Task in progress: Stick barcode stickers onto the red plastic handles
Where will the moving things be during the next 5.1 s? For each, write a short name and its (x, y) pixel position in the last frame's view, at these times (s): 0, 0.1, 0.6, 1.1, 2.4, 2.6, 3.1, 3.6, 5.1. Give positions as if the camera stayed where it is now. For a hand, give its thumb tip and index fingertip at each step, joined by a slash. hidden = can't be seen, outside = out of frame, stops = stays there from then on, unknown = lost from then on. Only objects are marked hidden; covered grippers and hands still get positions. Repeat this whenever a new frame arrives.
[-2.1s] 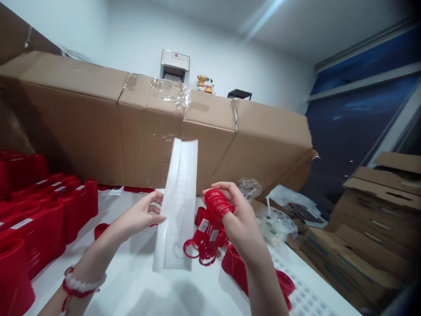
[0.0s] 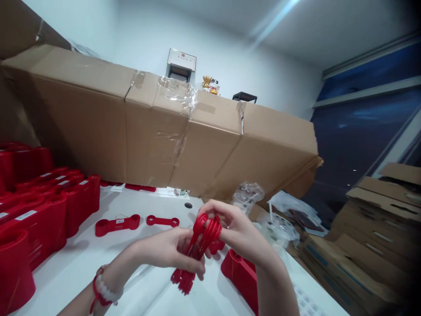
bunch of red plastic handles: (197, 249) (193, 241) (192, 234) (194, 221) (114, 199) (110, 210) (106, 212) (108, 216) (108, 216)
bunch of red plastic handles: (162, 221) (162, 221) (162, 221) (162, 221) (162, 221) (162, 221) (162, 221) (161, 218) (181, 217)
white barcode sticker sheet: (155, 285) (155, 285) (155, 285) (155, 285) (155, 285) (155, 285) (155, 285) (155, 285) (171, 236)
left hand: (208, 274)/(206, 258) (208, 266)/(200, 255) (203, 237)/(184, 254) (192, 231)/(181, 237) (110, 185)/(87, 169) (100, 171)/(79, 164) (98, 168)/(83, 166) (104, 170)/(94, 172) (176, 226)/(176, 222)
right hand: (204, 227)/(202, 222) (206, 227)/(207, 221) (199, 217)/(202, 217) (205, 201)/(213, 209) (122, 207)/(124, 202) (117, 220)/(118, 215) (116, 219)/(118, 215) (158, 220)/(160, 217) (175, 227)/(184, 218)

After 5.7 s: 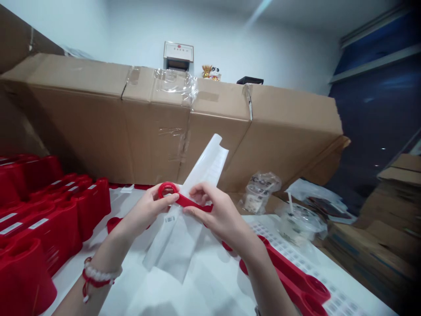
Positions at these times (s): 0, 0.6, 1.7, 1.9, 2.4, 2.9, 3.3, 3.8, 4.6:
bunch of red plastic handles: (185, 202) (172, 183) (185, 198) (185, 202) (186, 205) (186, 206) (179, 197) (173, 202) (171, 237)
white barcode sticker sheet: (187, 215) (179, 178) (194, 223) (191, 227) (189, 228) (192, 229) (192, 222) (184, 215) (177, 210)
small barcode sticker: (170, 219) (161, 198) (175, 200) (173, 204) (173, 208) (173, 207) (174, 197) (171, 203) (175, 236)
left hand: (182, 193)/(180, 193) (160, 171)/(164, 170) (174, 192)/(166, 211) (170, 194)/(162, 216) (173, 199)/(164, 223) (173, 200)/(163, 220) (167, 192)/(140, 192) (174, 193)/(155, 184) (163, 183)/(167, 181)
right hand: (185, 205)/(191, 198) (196, 179)/(189, 193) (203, 183)/(204, 201) (198, 188)/(205, 209) (199, 190)/(205, 211) (199, 191)/(205, 213) (199, 186)/(204, 207) (195, 198)/(198, 212) (199, 201)/(195, 216)

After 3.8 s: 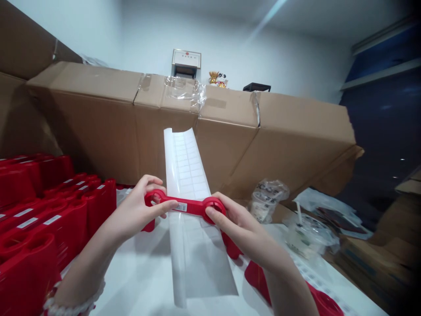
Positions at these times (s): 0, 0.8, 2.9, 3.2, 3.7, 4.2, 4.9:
bunch of red plastic handles: (186, 206) (182, 239) (189, 220) (215, 200) (226, 194) (216, 210) (187, 282)
white barcode sticker sheet: (194, 219) (185, 214) (192, 231) (210, 225) (234, 206) (219, 231) (187, 233)
small barcode sticker: (180, 207) (182, 240) (197, 219) (223, 201) (233, 195) (222, 211) (181, 302)
left hand: (183, 198)/(164, 187) (172, 187)/(176, 185) unknown
right hand: (204, 203)/(206, 218) (207, 206)/(203, 221) (222, 194)/(204, 198) (250, 188)/(229, 181) (263, 186)/(242, 176) (249, 191)/(227, 188) (197, 229)/(176, 246)

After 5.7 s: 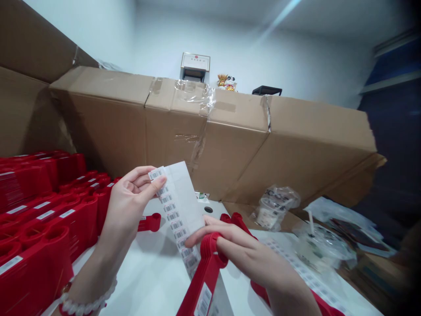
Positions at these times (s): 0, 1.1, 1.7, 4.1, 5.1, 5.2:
bunch of red plastic handles: (203, 285) (197, 235) (203, 214) (220, 216) (180, 250) (181, 247)
white barcode sticker sheet: (186, 228) (200, 224) (202, 231) (210, 230) (184, 236) (186, 235)
small barcode sticker: (203, 300) (201, 232) (206, 215) (240, 262) (211, 288) (213, 286)
left hand: (169, 174)/(160, 170) (199, 210)/(189, 200) (187, 189)/(192, 198) (178, 189)/(183, 201) (169, 175)/(167, 182) (169, 176)/(165, 182)
right hand: (207, 230)/(187, 248) (221, 207)/(212, 219) (228, 199)/(221, 205) (238, 215)/(225, 213) (207, 250)/(187, 244) (207, 246)/(187, 239)

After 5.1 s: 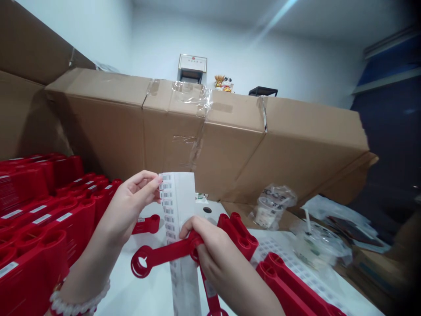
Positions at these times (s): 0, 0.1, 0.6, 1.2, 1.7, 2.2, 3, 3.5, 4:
bunch of red plastic handles: (179, 251) (180, 248) (211, 216) (216, 218) (218, 218) (218, 218) (218, 218) (215, 214) (213, 211)
white barcode sticker sheet: (182, 237) (184, 236) (202, 233) (209, 232) (209, 233) (209, 233) (210, 233) (206, 234) (204, 233)
small barcode sticker: (210, 288) (212, 286) (227, 259) (230, 266) (230, 267) (230, 268) (231, 269) (226, 260) (230, 262)
small barcode sticker: hidden hidden (191, 204) (204, 214) (204, 213) (203, 213) (204, 214) (202, 207) (204, 208)
small barcode sticker: hidden hidden (181, 249) (194, 266) (194, 266) (195, 268) (196, 267) (163, 207) (128, 143)
left hand: (167, 176)/(165, 183) (167, 178)/(163, 183) (189, 197)/(182, 212) (205, 208)/(197, 224) (203, 206)/(198, 222) (203, 208)/(197, 225) (203, 207)/(197, 225) (196, 200)/(174, 213) (183, 205)/(157, 176)
right hand: (206, 250)/(186, 245) (206, 246)/(185, 240) (229, 212)/(213, 205) (236, 219)/(218, 207) (237, 219)/(218, 208) (237, 219)/(219, 208) (238, 218)/(218, 209) (234, 216)/(217, 204) (237, 215)/(220, 204)

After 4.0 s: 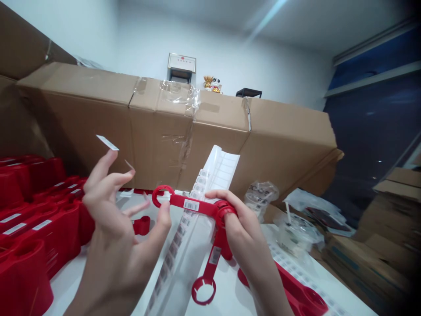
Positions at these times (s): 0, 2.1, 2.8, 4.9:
bunch of red plastic handles: (199, 208) (196, 215) (198, 224) (194, 213)
small barcode sticker: (107, 142) hidden (170, 187) (154, 173)
small barcode sticker: hidden hidden (182, 223) (188, 210)
right hand: (222, 210)/(207, 200) (220, 222)/(206, 199) (219, 230)/(201, 202) (220, 218)/(209, 192)

